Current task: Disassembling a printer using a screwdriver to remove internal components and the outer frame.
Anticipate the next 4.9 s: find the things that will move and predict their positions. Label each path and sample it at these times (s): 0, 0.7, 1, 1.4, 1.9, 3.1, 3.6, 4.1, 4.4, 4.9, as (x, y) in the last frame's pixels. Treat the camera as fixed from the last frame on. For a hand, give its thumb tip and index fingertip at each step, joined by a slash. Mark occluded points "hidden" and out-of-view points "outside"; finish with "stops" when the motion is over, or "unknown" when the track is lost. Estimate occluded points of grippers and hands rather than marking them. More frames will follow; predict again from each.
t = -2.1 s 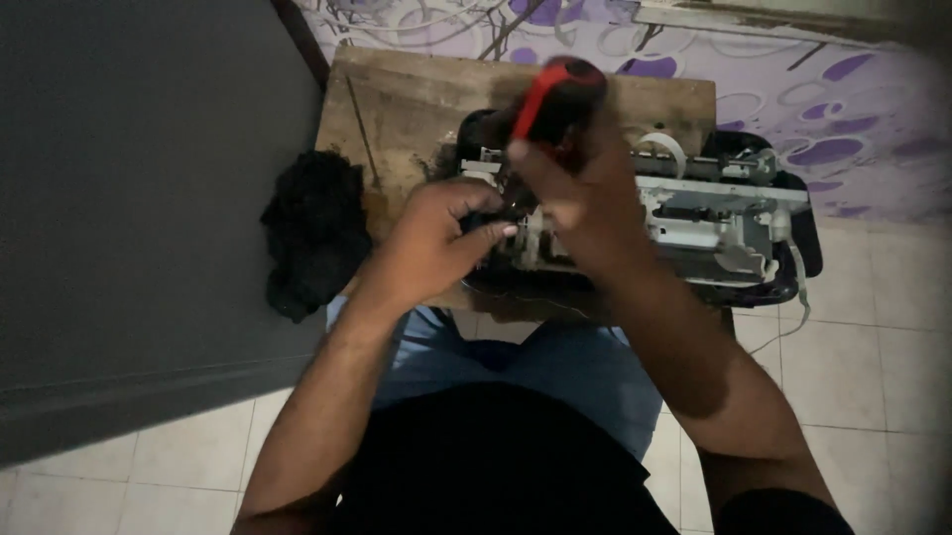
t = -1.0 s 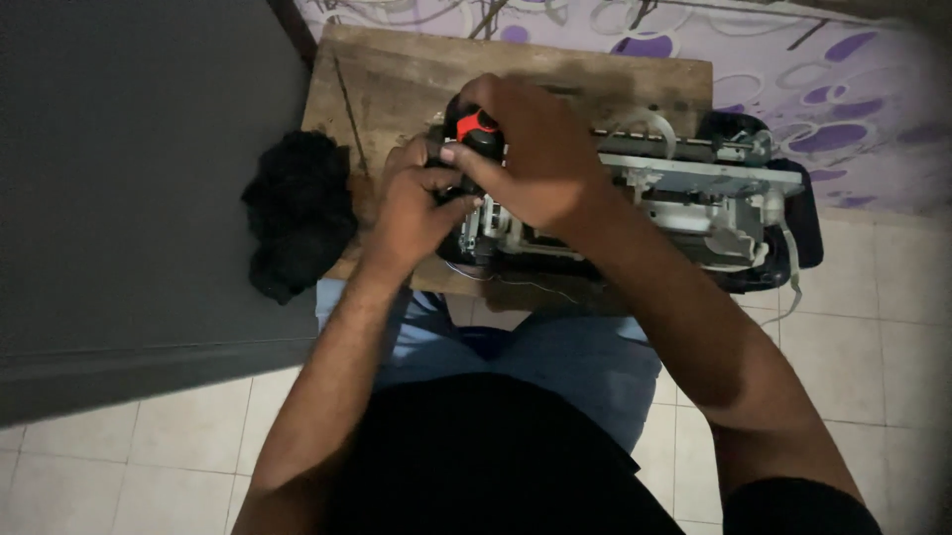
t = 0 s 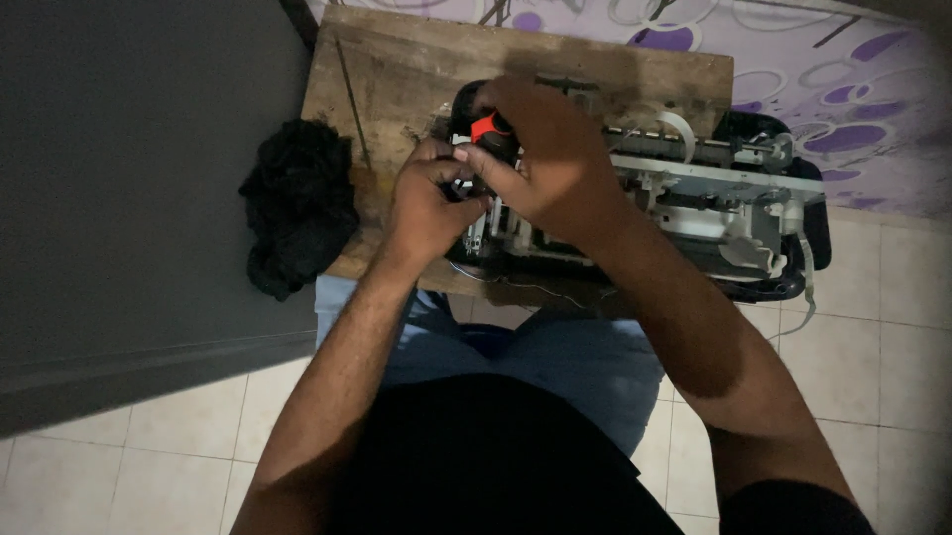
red and black screwdriver: (489, 143) (498, 135) (485, 129) (474, 124) (494, 105) (497, 135) (503, 130) (513, 127) (484, 159) (492, 150)
left hand: (488, 200)/(482, 177) (481, 194)/(482, 178) (489, 191)/(492, 180) (459, 188)/(460, 192) (475, 177)/(475, 138) (488, 191)/(478, 178) (400, 166)/(404, 127) (297, 165)/(284, 134) (470, 192)/(467, 134) (509, 186)/(480, 141)
right hand: (464, 153)/(477, 117) (465, 143)/(482, 95) (460, 138)/(476, 88) (459, 131)/(468, 72) (464, 121)/(481, 80) (464, 146)/(484, 110) (465, 144)/(482, 102) (489, 152)/(495, 106) (496, 179)/(459, 150) (491, 172)/(485, 138)

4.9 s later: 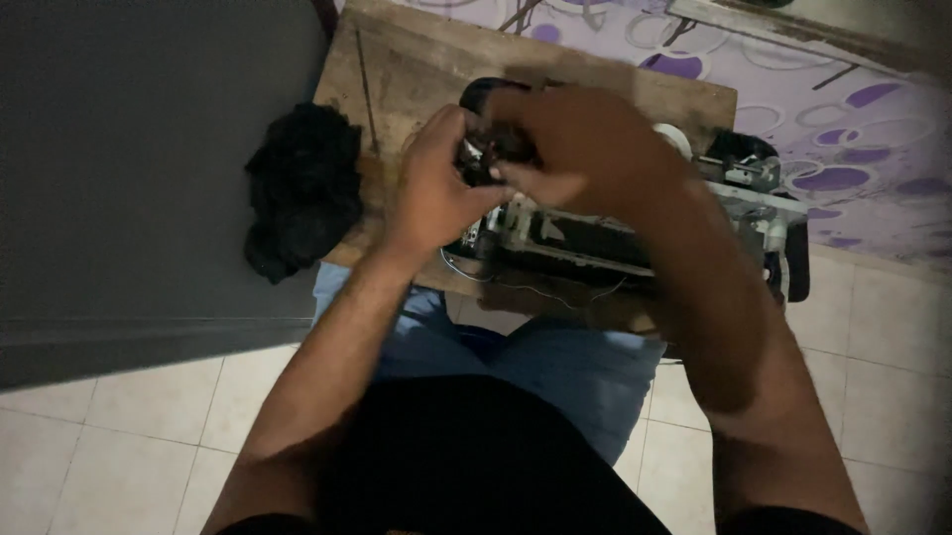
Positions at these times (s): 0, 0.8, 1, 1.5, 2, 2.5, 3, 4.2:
red and black screwdriver: (506, 147) (486, 162) (496, 148) (499, 144) (502, 144) (515, 133) (527, 145) (494, 130)
left hand: (518, 184)/(495, 137) (493, 194)/(501, 136) (500, 178)/(481, 133) (497, 177)/(491, 119) (483, 185)/(494, 132) (499, 199)/(516, 140) (486, 186)/(495, 140) (507, 179)/(492, 131)
right hand: (502, 168)/(499, 134) (510, 164)/(469, 143) (462, 179)/(491, 122) (518, 180)/(470, 120) (493, 161)/(478, 101) (476, 152)/(502, 64) (512, 156)/(519, 76) (460, 157)/(492, 87)

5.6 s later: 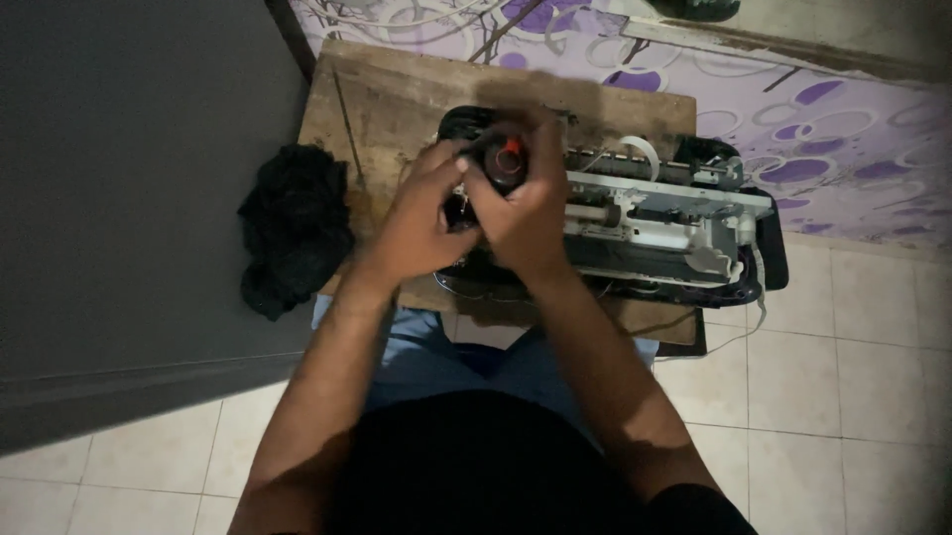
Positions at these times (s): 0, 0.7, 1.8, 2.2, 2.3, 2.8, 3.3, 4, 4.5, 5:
red and black screwdriver: (503, 163) (502, 179) (516, 172) (524, 173) stops
left hand: (477, 218)/(489, 167) (485, 219)/(491, 171) (492, 217)/(485, 171) (447, 215)/(461, 164) (450, 216)/(464, 168) (478, 216)/(482, 172) (479, 220)/(478, 173) stops
right hand: (465, 166)/(500, 115) (470, 182)/(517, 105) (480, 156)/(516, 125) (486, 157)/(516, 130) (486, 156)/(515, 127) (484, 155)/(510, 129) (478, 161)/(504, 136) stops

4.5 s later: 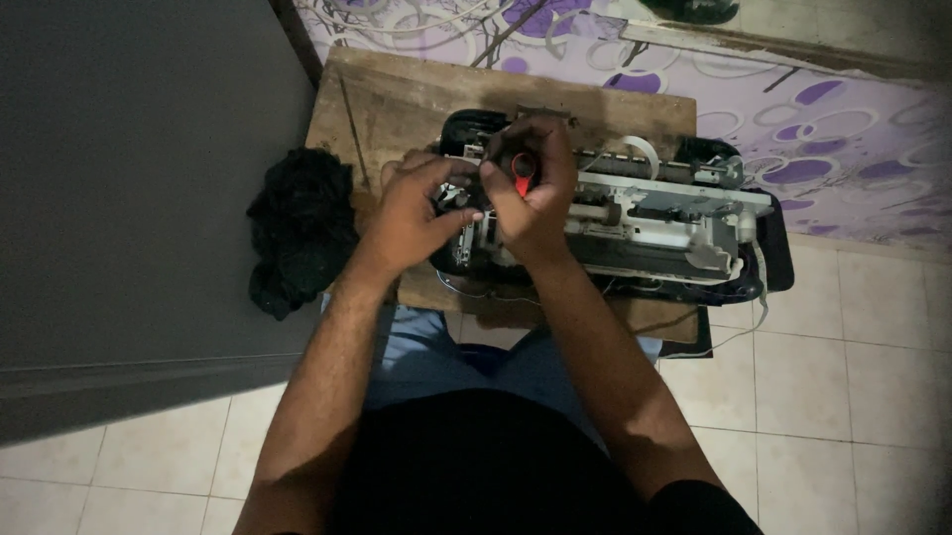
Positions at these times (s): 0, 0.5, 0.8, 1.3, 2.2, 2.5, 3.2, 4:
red and black screwdriver: (521, 172) (522, 175) (519, 173) (491, 177) (477, 197) (488, 197) (542, 201) (594, 191)
left hand: (478, 217)/(476, 173) (478, 214)/(475, 173) (473, 216)/(472, 175) (469, 217)/(476, 177) (474, 215)/(474, 185) (476, 216)/(471, 185) (462, 245)/(455, 191) (349, 146)/(341, 141)
right hand: (482, 161)/(503, 139) (485, 163)/(506, 140) (480, 163)/(502, 138) (475, 187)/(463, 148) (458, 205)/(452, 144) (466, 203)/(468, 146) (512, 201)/(540, 141) (582, 166)/(637, 137)

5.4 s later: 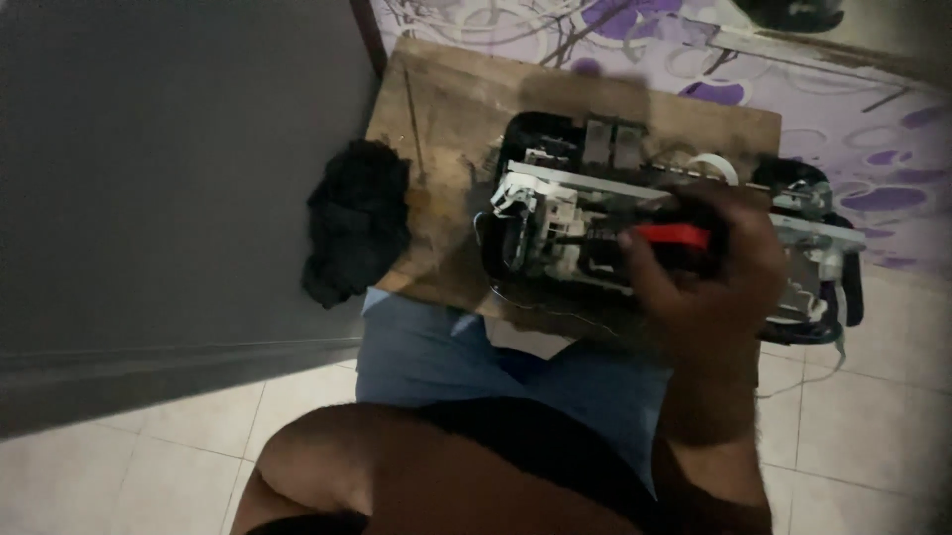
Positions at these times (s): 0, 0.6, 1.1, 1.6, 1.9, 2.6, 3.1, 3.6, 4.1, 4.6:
red and black screwdriver: (654, 242) (593, 235) (560, 220) (553, 217) (552, 208) (547, 203) (553, 203) (548, 212) (536, 211) (530, 217)
long thin strip: (421, 175) (421, 175) (421, 175) (421, 175) (421, 175) (421, 175) (421, 175) (419, 194) (402, 184) (378, 164)
left hand: (423, 178)/(447, 165) (403, 303)/(397, 272) (405, 210)/(396, 200) (472, 237)/(475, 205) (524, 259)/(534, 226) (523, 251)/(528, 245) (505, 248)/(505, 220) (445, 307)/(444, 314) (402, 296)/(402, 306) (348, 240)/(346, 236)
right hand: (627, 227)/(690, 189) (555, 232)/(589, 187) (528, 225)/(548, 175) (523, 220)/(538, 169) (521, 212)/(539, 162) (517, 210)/(533, 158) (530, 211)/(539, 157) (523, 220)/(537, 173) (515, 222)/(525, 178) (507, 223)/(521, 183)

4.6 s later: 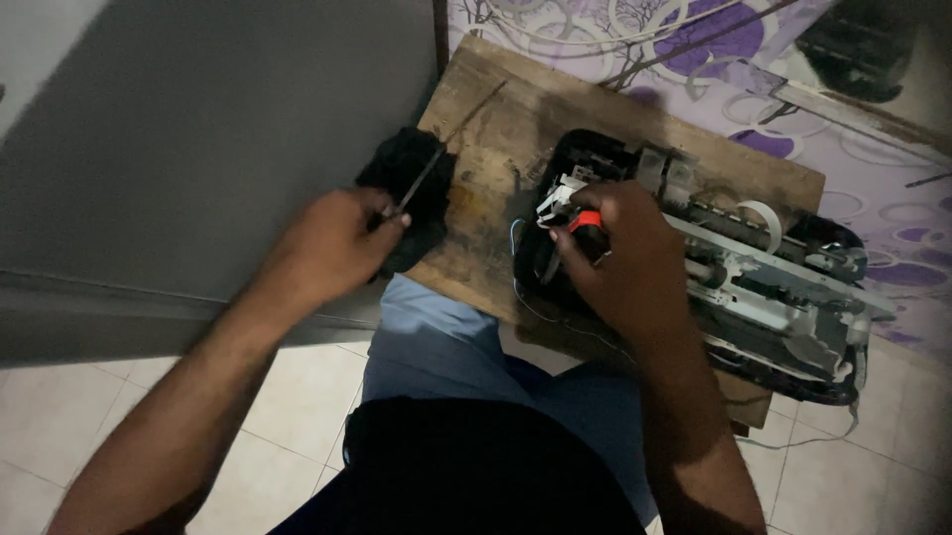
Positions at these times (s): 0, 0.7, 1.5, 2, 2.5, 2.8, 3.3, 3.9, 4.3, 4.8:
red and black screwdriver: (585, 232) (585, 230) (578, 214) (586, 229) (592, 238) (596, 248) (589, 243) (582, 242) (592, 226) (592, 241)
long thin strip: (439, 155) (408, 143) (410, 153) stops
left hand: (399, 225)/(393, 219) (349, 244)/(349, 259) (536, 249)/(547, 196) (568, 261)/(586, 235) (577, 271)/(587, 235) (601, 274)/(620, 221) (594, 275)/(603, 218) (589, 271)/(609, 212) (597, 246)/(600, 209) (580, 259)/(597, 198)
right hand: (561, 234)/(581, 197) (562, 232)/(581, 197) (561, 227)/(581, 199) (566, 243)/(565, 184) (578, 264)/(582, 226) (619, 269)/(570, 230) (589, 245)/(575, 220) (601, 257)/(570, 215) (591, 264)/(595, 188) (602, 250)/(579, 222)

